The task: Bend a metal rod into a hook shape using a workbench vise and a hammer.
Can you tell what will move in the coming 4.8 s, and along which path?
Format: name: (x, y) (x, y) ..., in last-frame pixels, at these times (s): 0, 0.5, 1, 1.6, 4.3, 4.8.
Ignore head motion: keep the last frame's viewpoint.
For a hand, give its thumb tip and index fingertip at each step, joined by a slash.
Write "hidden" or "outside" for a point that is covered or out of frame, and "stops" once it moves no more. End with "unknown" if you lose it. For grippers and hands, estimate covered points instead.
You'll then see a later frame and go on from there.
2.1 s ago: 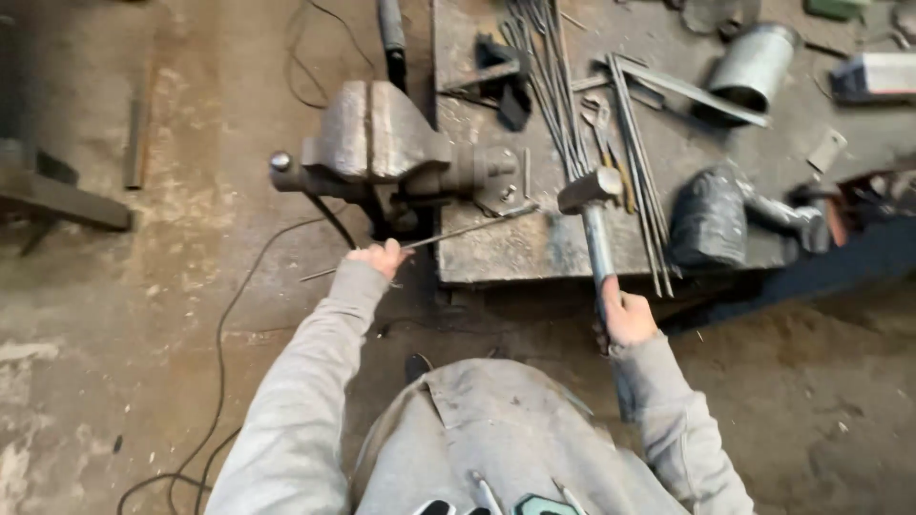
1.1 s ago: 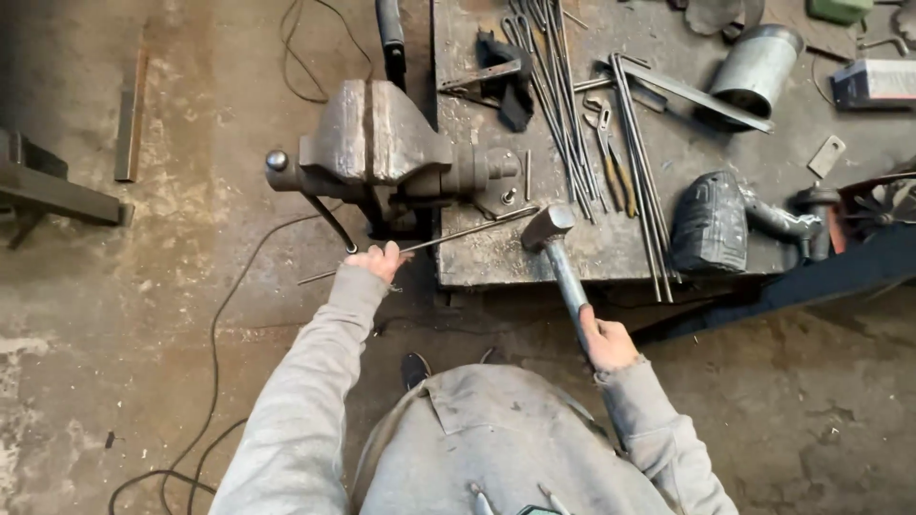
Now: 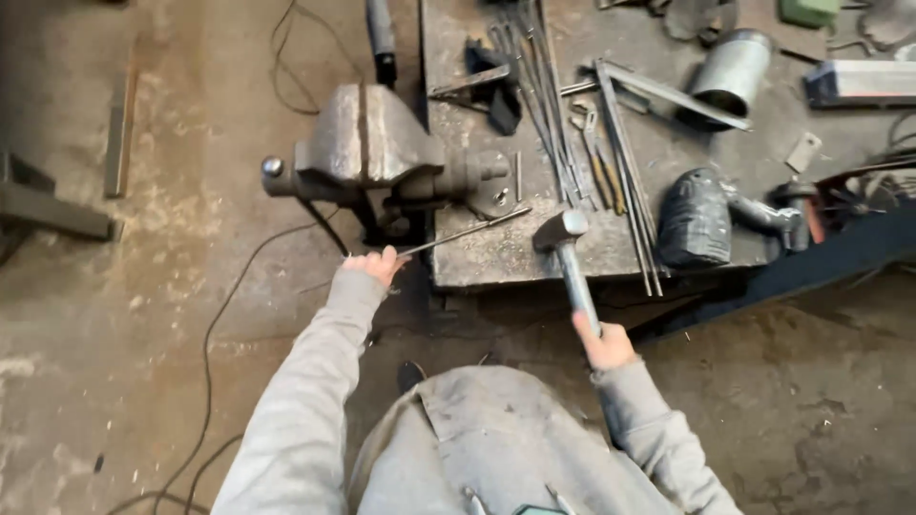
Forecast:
steel hammer with grey handle: (575, 279) (591, 286) (626, 221) (567, 314) hidden hidden
thin metal rod with hooked end: (432, 245) (431, 255) (429, 253) (457, 269) (415, 265) (407, 256)
left hand: (404, 264)/(386, 259) (407, 270)/(386, 272) (405, 268)/(383, 269) (432, 289)/(415, 297) (393, 281)/(375, 282) (388, 264)/(359, 278)
right hand: (577, 315)/(582, 343) (583, 338)/(597, 347) (582, 280)/(593, 278) (560, 359)/(578, 367) unknown

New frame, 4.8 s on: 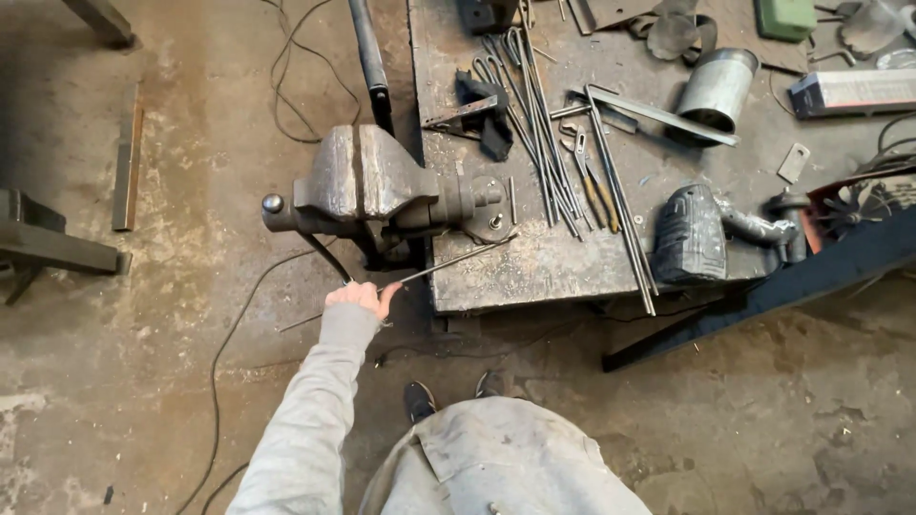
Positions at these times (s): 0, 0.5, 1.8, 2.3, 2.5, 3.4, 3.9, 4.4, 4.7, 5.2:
steel hammer with grey handle: hidden (615, 446) (609, 283) (559, 291) (601, 320) (535, 303) (630, 299) (562, 288) (594, 316) (670, 232)
thin metal rod with hooked end: (415, 276) (416, 268) (416, 264) (408, 265) (403, 287) (417, 254) (415, 264) (404, 268) (416, 262) (414, 262)
left hand: (396, 284)/(369, 298) (399, 277)/(368, 288) (396, 276)/(367, 284) (393, 279)/(363, 290) (387, 285)/(358, 291) (401, 273)/(372, 280) (397, 271)/(368, 277) (391, 268)/(361, 276) (397, 272)/(367, 278) (399, 272)/(369, 279)

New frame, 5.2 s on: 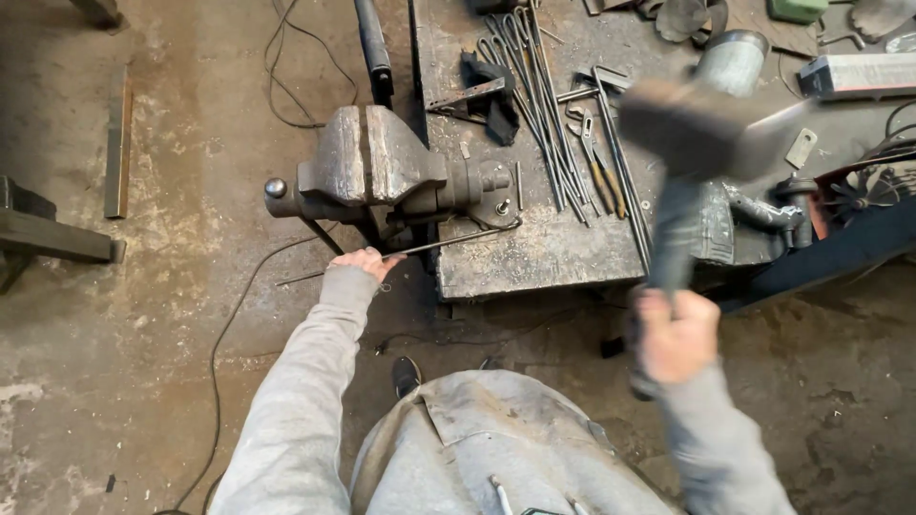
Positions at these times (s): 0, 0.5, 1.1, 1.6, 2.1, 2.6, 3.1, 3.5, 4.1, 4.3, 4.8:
steel hammer with grey handle: (680, 215) (601, 298) (641, 218) (591, 292) (597, 327) (600, 339) (601, 329) (623, 319) (638, 256) (597, 288) (633, 279)
thin metal rod with hooked end: (417, 249) (419, 250) (416, 251) (423, 251) (429, 255) (432, 256) (433, 258) (434, 257) (433, 259) (436, 263) (445, 253)
left hand: (402, 259)/(371, 266) (401, 257)/(369, 264) (401, 258)/(370, 265) (410, 257)/(379, 265) (398, 270)/(385, 257) (387, 278)/(374, 265) (390, 277)/(362, 287) (395, 275)/(365, 287) (398, 275)/(368, 287) (391, 278)/(359, 288) (412, 271)/(380, 281)
right hand: (638, 298)/(634, 319) (602, 322)/(604, 350) (610, 299)/(609, 312) (584, 339)/(597, 349) (602, 393)/(613, 411) (601, 415)/(610, 432) (598, 403)/(612, 428) (621, 409)/(628, 432) (626, 349)/(623, 381) (604, 351)/(607, 389) (656, 365)/(649, 391)

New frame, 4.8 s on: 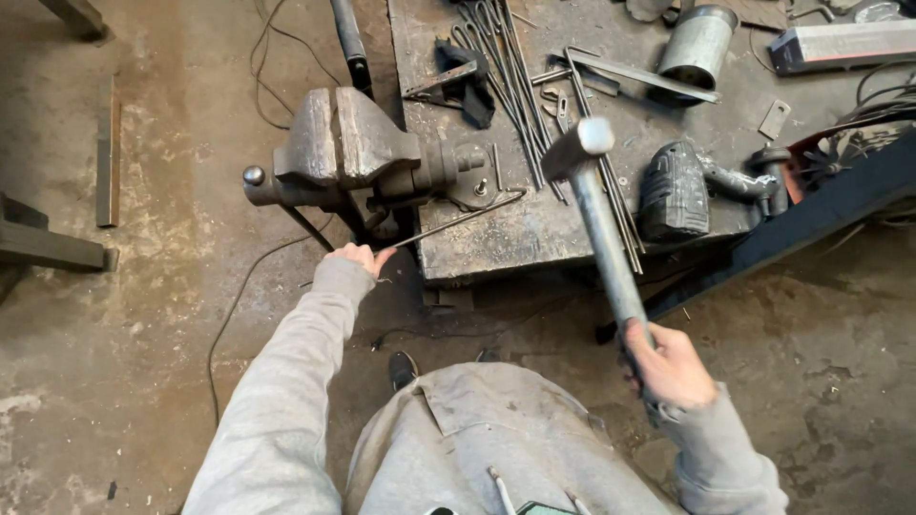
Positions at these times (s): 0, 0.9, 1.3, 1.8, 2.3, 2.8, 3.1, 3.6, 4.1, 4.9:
steel hammer with grey handle: (607, 243) (599, 266) (645, 223) (530, 260) (560, 286) (560, 262) (688, 176) (556, 262) (628, 227) (636, 215)
thin metal rod with hooked end: (426, 233) (417, 244) (415, 236) (409, 238) (413, 237) (412, 237) (413, 237) (413, 247) (422, 237) (422, 237)
right hand: (632, 326)/(627, 352) (604, 309)/(607, 337) (663, 326)/(655, 340) (549, 331)/(569, 360) (560, 349)/(576, 364) (544, 286)/(556, 303) (669, 229)/(656, 255) (544, 285)/(561, 301) (614, 265)/(625, 287) (617, 251)/(627, 271)

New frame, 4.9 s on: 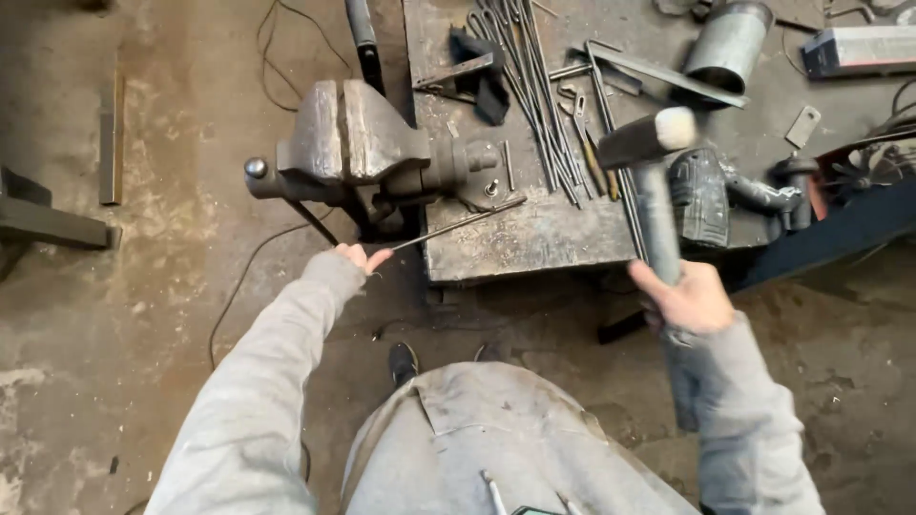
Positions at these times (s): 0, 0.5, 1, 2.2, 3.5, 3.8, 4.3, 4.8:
steel hammer with grey handle: (657, 229) (559, 235) (651, 192) (580, 273) (598, 248) (721, 187) (567, 253) (585, 260)
thin metal rod with hooked end: (429, 235) (420, 226) (427, 236) (423, 243) (439, 239) (435, 244) (456, 277) (445, 275)
left hand: (389, 253)/(356, 261) (391, 247)/(359, 255) (389, 252)/(356, 264) (385, 261)/(352, 269) (397, 265)/(388, 253) (406, 261)/(376, 277) (428, 280)/(393, 284) (409, 293)/(377, 296)
right hand: (635, 266)/(644, 287) (553, 273)/(567, 283) (595, 239)/(610, 259) (572, 310)/(594, 322) (588, 288)/(605, 307) (664, 251)/(681, 273) (557, 287)/(576, 298) (581, 301)/(602, 303)

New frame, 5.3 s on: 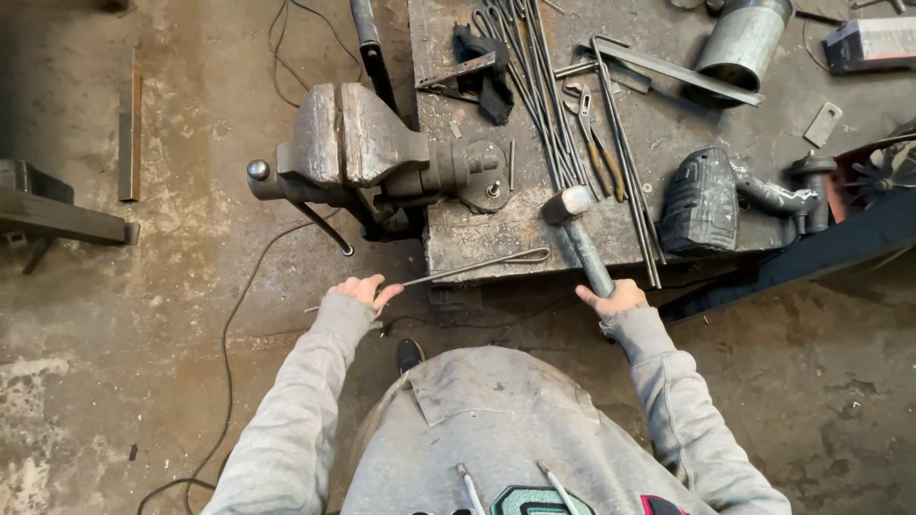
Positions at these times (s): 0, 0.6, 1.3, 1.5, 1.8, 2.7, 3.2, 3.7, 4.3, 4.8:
steel hammer with grey handle: (588, 257) (628, 269) (591, 269) (592, 263) (602, 268) (592, 276) (591, 280) (601, 275) (580, 279) (581, 265)
thin metal rod with hooked end: (444, 275) (438, 265) (438, 254) (439, 255) (438, 251) (440, 251) (438, 258) stops
left hand: (398, 292)/(378, 281) (398, 283)/(372, 284) (397, 271)/(372, 275) (399, 271)/(373, 275) (397, 272)/(377, 268) (391, 276)/(390, 261) (401, 277)/(387, 264) (401, 279)/(390, 275) stops
right hand: (579, 292)/(606, 294) (604, 313)/(623, 328) (574, 318)/(596, 331) (571, 298)/(591, 314) (580, 301)/(601, 317) (566, 305)/(582, 330) (567, 307)/(582, 330) (586, 310)/(597, 331) (573, 300)/(579, 329) (588, 296)/(583, 330)

